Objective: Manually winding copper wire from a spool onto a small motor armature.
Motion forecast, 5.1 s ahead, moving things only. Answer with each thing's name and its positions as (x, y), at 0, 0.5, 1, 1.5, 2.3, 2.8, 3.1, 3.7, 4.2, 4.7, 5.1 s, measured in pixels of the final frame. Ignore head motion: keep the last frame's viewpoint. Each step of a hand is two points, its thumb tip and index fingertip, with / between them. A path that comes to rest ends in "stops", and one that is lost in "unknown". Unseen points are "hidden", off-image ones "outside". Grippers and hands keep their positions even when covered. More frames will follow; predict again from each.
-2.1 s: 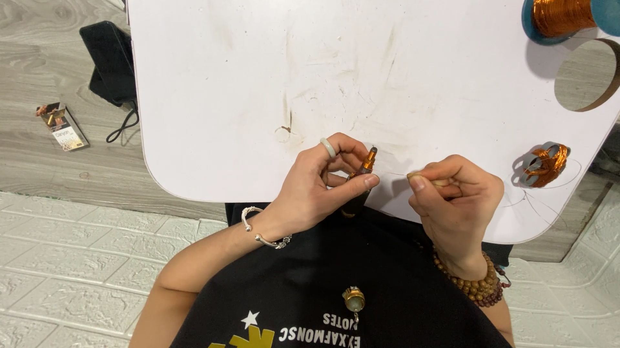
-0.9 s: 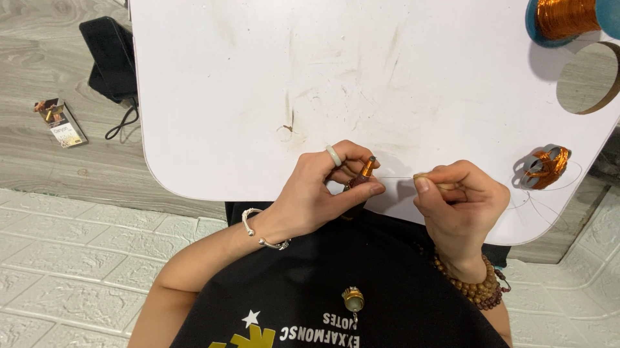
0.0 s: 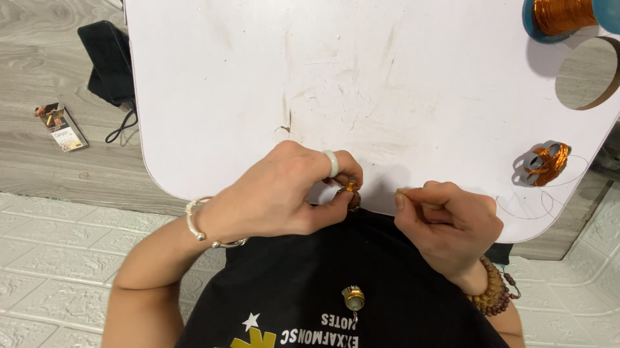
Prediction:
thin copper wire strand: (387, 192) (385, 193) (371, 181) (370, 175) (376, 182) (378, 181) (379, 179) (379, 180) (379, 179) (376, 175) (376, 182)
left hand: (344, 203)/(355, 192) (340, 206)/(351, 195) (333, 203)/(346, 200) (346, 206)/(355, 193) (354, 198)/(362, 175) (352, 196)/(365, 176) (352, 193)/(370, 174) (359, 208)/(366, 180) (360, 196)/(364, 176) (356, 191)/(367, 176) (358, 191)/(372, 176)
right hand: (400, 195)/(409, 195) (398, 197)/(409, 200) (377, 182)/(386, 185) (376, 176)/(384, 178) (383, 179)/(392, 181) stops

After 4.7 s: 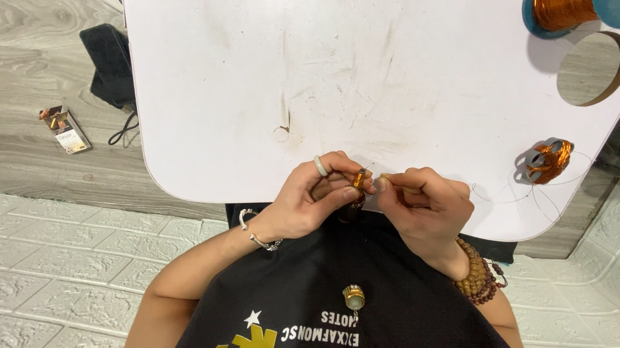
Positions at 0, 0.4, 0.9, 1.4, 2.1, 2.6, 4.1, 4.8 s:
small copper-wound motor armature: (356, 187) (357, 190) (356, 190) (351, 193) (349, 194) (352, 195) (312, 142) (334, 146)
thin copper wire strand: (374, 172) (374, 179) (378, 188) (379, 200) (372, 207) (373, 208) (381, 123) (377, 134)
left hand: (355, 189)/(365, 173) (356, 189)/(370, 174) (356, 197)/(371, 187) (356, 204)/(371, 196) (355, 202)/(372, 198) (355, 201)/(371, 203) (321, 142)/(338, 145) (357, 129)/(378, 138)
right hand: (379, 177)/(390, 181) (381, 177)/(390, 181) (381, 185)/(394, 190) (388, 206)/(396, 208) (378, 219)/(387, 217) (378, 218)/(386, 219) (419, 125)/(409, 130) (378, 153)/(381, 71)

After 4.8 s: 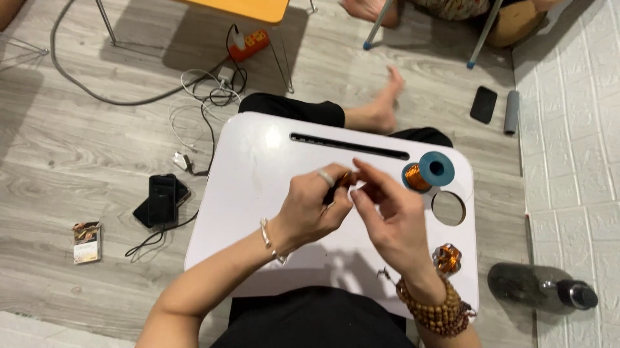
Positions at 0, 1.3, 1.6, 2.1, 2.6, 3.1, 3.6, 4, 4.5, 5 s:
small copper-wound motor armature: (334, 189) (385, 202) (384, 203) (381, 204) (379, 206) (378, 209) (378, 205) (380, 210) (384, 205) (382, 210)
thin copper wire strand: (353, 184) (397, 207) (400, 207) (401, 212) (395, 209) (398, 209) (400, 206) (401, 210) (407, 211) (402, 210)
left hand: (344, 182)/(353, 185) (382, 218)/(421, 175) (383, 217)/(421, 180) (379, 218)/(415, 197) (377, 222)/(412, 198) (377, 222)/(415, 195) (381, 218)/(415, 191) (372, 225)/(414, 198) (380, 219)/(416, 188) (375, 220)/(412, 202)
right hand: (353, 194)/(353, 159) (405, 216)/(417, 211) (408, 215)/(421, 210) (410, 219)/(424, 220) (404, 216)/(418, 217) (403, 217)/(415, 212) (413, 213)/(427, 213) (412, 215)/(427, 218) (421, 216)/(435, 213) (412, 213)/(424, 213)

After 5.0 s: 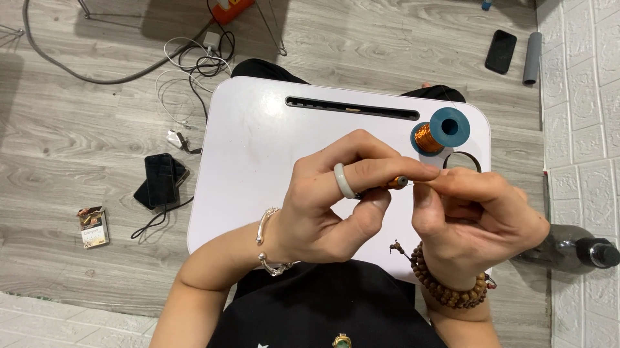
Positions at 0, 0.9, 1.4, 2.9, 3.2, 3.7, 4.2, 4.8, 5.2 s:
small copper-wound motor armature: (386, 187) (389, 178) (396, 168) (414, 186) (400, 183) (392, 175) (383, 171) (384, 170) (388, 178)
thin copper wire strand: (411, 184) (413, 171) (420, 165) (454, 169) (439, 175) (422, 170) (411, 175) (409, 180) (417, 181)
left hand: (379, 198)/(422, 175) (398, 197)/(429, 155) (405, 183)/(432, 149) (425, 205)/(432, 179) (413, 202)/(432, 169) (392, 192)/(434, 155) (388, 185)/(421, 162) (385, 183)/(421, 159) (384, 193)/(426, 164)
right hand: (423, 187)/(437, 187) (416, 179)/(427, 178) (427, 172)/(437, 174) (469, 174)/(477, 166) (444, 188)/(456, 184) (430, 177)/(442, 177) (426, 183)/(443, 179) (429, 189)/(438, 181) (434, 183)/(442, 175)

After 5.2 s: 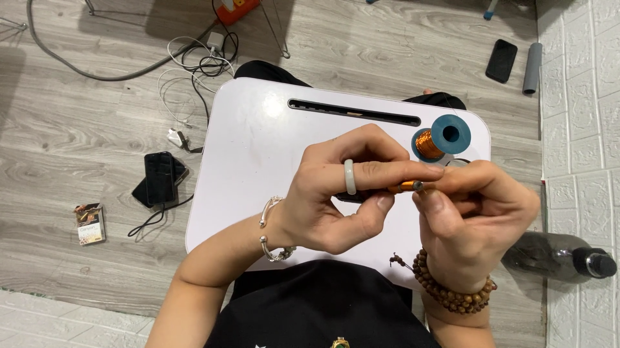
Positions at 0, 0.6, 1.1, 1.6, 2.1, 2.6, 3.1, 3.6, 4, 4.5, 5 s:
small copper-wound motor armature: (386, 190) (381, 192) (379, 194) (381, 199) (382, 197) (397, 186) (397, 181) (394, 186) (380, 186) (378, 196) (382, 192)
thin copper wire strand: (415, 193) (417, 191) (414, 193) (418, 204) (421, 193) (428, 186) (427, 182) (422, 185) (413, 189) (410, 198) (411, 193)
left hand: (381, 204)/(424, 179) (375, 208)/(420, 185) (378, 208)/(415, 186) (369, 217)/(417, 202) (378, 217)/(427, 189) (405, 205)/(429, 177) (407, 197)/(435, 169) (395, 199)/(435, 170) (380, 205)/(412, 184) (374, 210)/(417, 196) (379, 211)/(425, 185)
right hand: (431, 196)/(439, 188) (425, 193)/(439, 195) (423, 191)/(434, 191) (430, 200)/(442, 200) (429, 200)/(444, 201) (434, 194)/(450, 193) (432, 189)/(449, 188) (426, 192)/(441, 191) (415, 192)/(424, 191) (413, 199)/(427, 192) (422, 195)/(433, 193)

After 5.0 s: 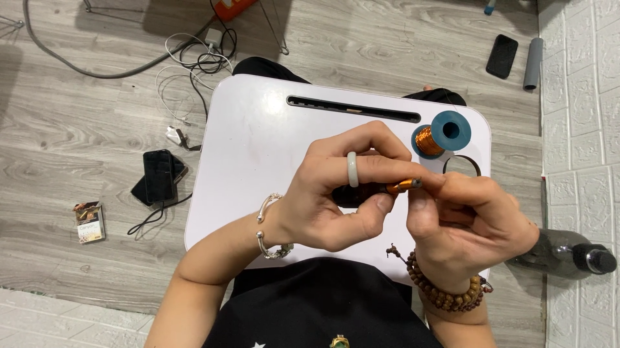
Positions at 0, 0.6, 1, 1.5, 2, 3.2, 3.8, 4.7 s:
small copper-wound motor armature: (382, 189) (385, 188) (389, 191) (380, 193) (381, 198) (389, 187) (394, 183) (396, 184)
thin copper wire strand: (413, 190) (409, 196) (411, 196) (412, 194) (416, 191) (426, 180) (420, 183) (423, 185)
left hand: (379, 209)/(425, 183) (385, 203)/(428, 177) (386, 204)/(431, 182) (381, 205)/(422, 187) (394, 216)/(429, 178) (400, 207)/(416, 178) (401, 197)/(424, 169) (402, 200)/(425, 172)

